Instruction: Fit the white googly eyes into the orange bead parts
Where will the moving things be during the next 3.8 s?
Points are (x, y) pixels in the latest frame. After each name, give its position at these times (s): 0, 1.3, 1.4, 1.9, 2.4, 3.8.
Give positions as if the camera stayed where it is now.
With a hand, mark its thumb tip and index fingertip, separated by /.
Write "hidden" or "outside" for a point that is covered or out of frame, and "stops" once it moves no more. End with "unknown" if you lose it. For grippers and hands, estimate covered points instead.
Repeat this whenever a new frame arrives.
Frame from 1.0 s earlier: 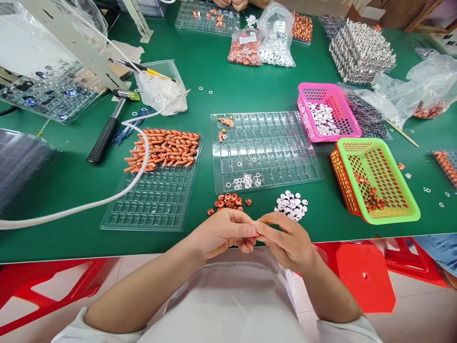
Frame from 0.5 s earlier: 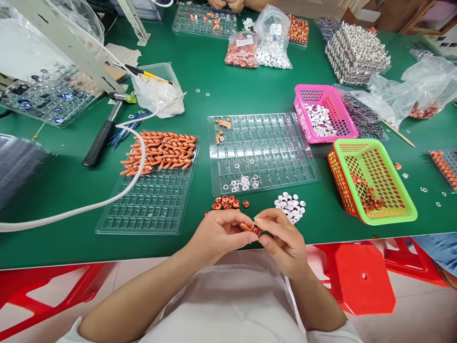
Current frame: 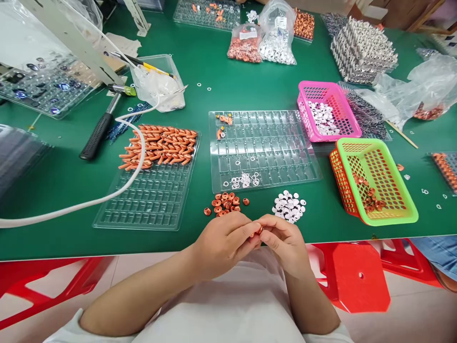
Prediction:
left hand: (258, 237)/(266, 232) (261, 230)/(255, 228) (262, 230)/(256, 228) (261, 230)/(254, 229) (256, 228)/(249, 231) (258, 248)/(259, 218)

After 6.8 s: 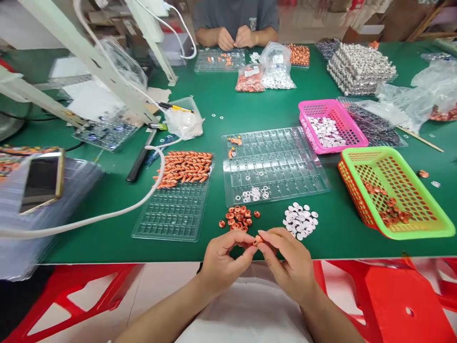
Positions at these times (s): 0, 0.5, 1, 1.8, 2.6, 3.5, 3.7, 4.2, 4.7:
orange tapered bead assembly: (257, 241) (168, 204) (171, 187) hidden hidden hidden hidden hidden hidden
orange bead part with gold tab: (233, 140) (233, 140) (233, 140) (233, 140) (233, 140) (240, 142) (272, 160) (276, 194) (298, 223)
left hand: (256, 248)/(257, 247) (168, 206)/(175, 201) (175, 188)/(178, 190) (214, 213)/(212, 209) (236, 214)/(244, 206) (237, 209)/(242, 202) (236, 209)/(242, 207) (238, 147)/(238, 140) (242, 143)/(241, 138)

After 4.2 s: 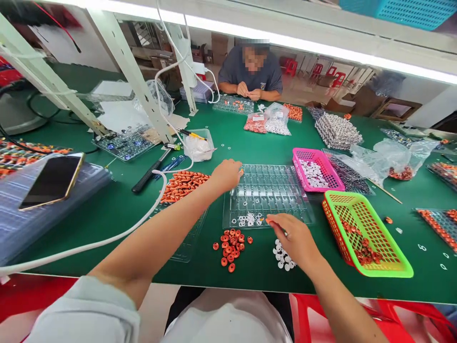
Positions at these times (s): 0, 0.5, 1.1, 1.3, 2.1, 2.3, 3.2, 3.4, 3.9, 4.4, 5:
orange bead part with gold tab: (269, 221) (286, 251) (287, 254) (288, 257) (299, 255) (292, 263) (260, 267) (262, 264) stops
orange cone and cap pieces: (235, 180) (235, 180) (239, 176) (245, 183) (278, 218) (273, 218) stops
right hand: (275, 224)/(266, 219) (292, 260)/(287, 250) (293, 265)/(288, 254) (295, 267)/(291, 256) (304, 260)/(297, 251) (299, 266)/(292, 258) (271, 278)/(265, 267) (271, 279)/(265, 264) (265, 269)/(266, 265) (267, 263)/(267, 267) (266, 262)/(266, 269)

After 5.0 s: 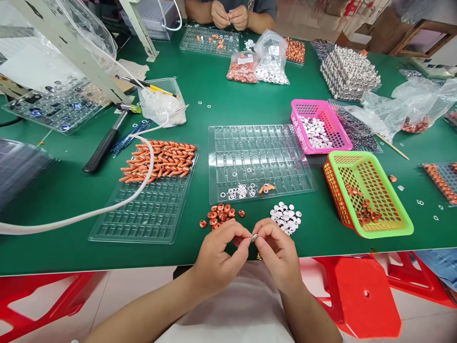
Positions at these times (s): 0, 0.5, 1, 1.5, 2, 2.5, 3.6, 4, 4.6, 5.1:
orange bead part with gold tab: (256, 239) (257, 243) (257, 257) (255, 278) (288, 282) (282, 280) (251, 245) (251, 260) (254, 252) (257, 238)
thin white ring: (253, 237) (255, 241) (247, 235) (238, 185) hidden hidden hidden hidden hidden hidden
white googly eye disc: hidden hidden hidden hidden hidden (276, 218) (253, 216) (247, 223) (245, 233) (246, 230)
left hand: (247, 238)/(251, 245) (247, 243)/(252, 250) (239, 232)/(241, 241) (235, 173)/(236, 175) (277, 221)/(274, 222) (271, 216)/(271, 222) (236, 215)/(239, 213) (245, 218)/(248, 217) (247, 236)/(253, 228) (247, 234)/(252, 230)
right hand: (258, 239)/(259, 246) (257, 242)/(260, 248) (256, 257)/(259, 262) (256, 278)/(260, 283) (290, 282)/(292, 288) (282, 279)/(286, 284) (254, 248)/(253, 255) (256, 265)/(252, 273) (256, 255)/(255, 261) (263, 235)/(261, 246)

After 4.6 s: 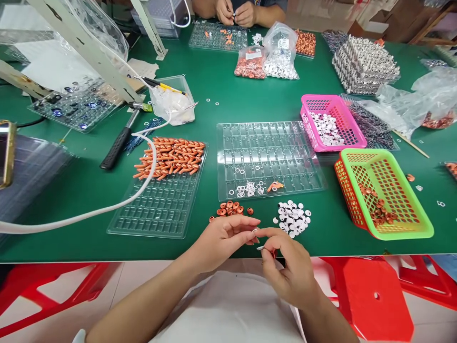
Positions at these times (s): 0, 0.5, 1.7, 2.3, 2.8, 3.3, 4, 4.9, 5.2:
orange bead part with gold tab: (264, 250) (267, 236) (261, 233) (267, 236) (266, 237) (263, 236) (261, 233) (260, 228) (258, 230)
left hand: (257, 234)/(262, 226) (257, 231)/(261, 228) (253, 235)/(262, 233) (258, 241)/(265, 237) (262, 234)/(264, 232) (258, 232)/(259, 232) (256, 228)/(257, 230) (256, 226)/(255, 227) (257, 229)/(257, 232)
right hand: (266, 253)/(265, 258) (273, 233)/(271, 244) (261, 231)/(266, 242) (262, 237)/(268, 244) (265, 242)/(264, 234) (263, 241)/(258, 235) (259, 240)/(258, 230) (266, 231)/(260, 226) (264, 233)/(258, 232)

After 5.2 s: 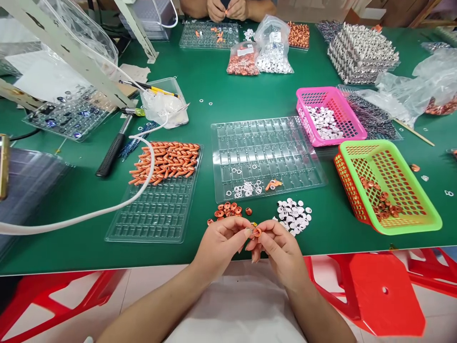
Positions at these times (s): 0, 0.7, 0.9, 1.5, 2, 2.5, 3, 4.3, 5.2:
orange bead part with gold tab: (256, 232) (259, 238) (258, 237) (274, 242) (270, 246) (273, 243) (264, 240) (265, 229) (258, 232)
white googly eye disc: hidden (258, 238) (258, 238) (274, 242) (270, 246) (272, 243) (264, 240) (263, 229) (256, 232)
round orange bead cap: hidden hidden hidden hidden hidden hidden (238, 228) (255, 242) (253, 232)
left hand: (255, 230)/(255, 234) (254, 241)/(261, 229) (248, 248)/(254, 225) (247, 218)/(252, 215) (247, 215)/(247, 219) (249, 215)/(249, 217) (256, 226)/(258, 223) (252, 245)/(257, 242) (254, 237)/(260, 232)
right hand: (262, 234)/(257, 234) (263, 242)/(258, 237) (263, 242)/(256, 238) (278, 246)/(274, 250) (271, 250)/(267, 250) (275, 246)/(271, 247) (266, 247)/(260, 245) (266, 234)/(267, 234) (261, 234)/(261, 238)

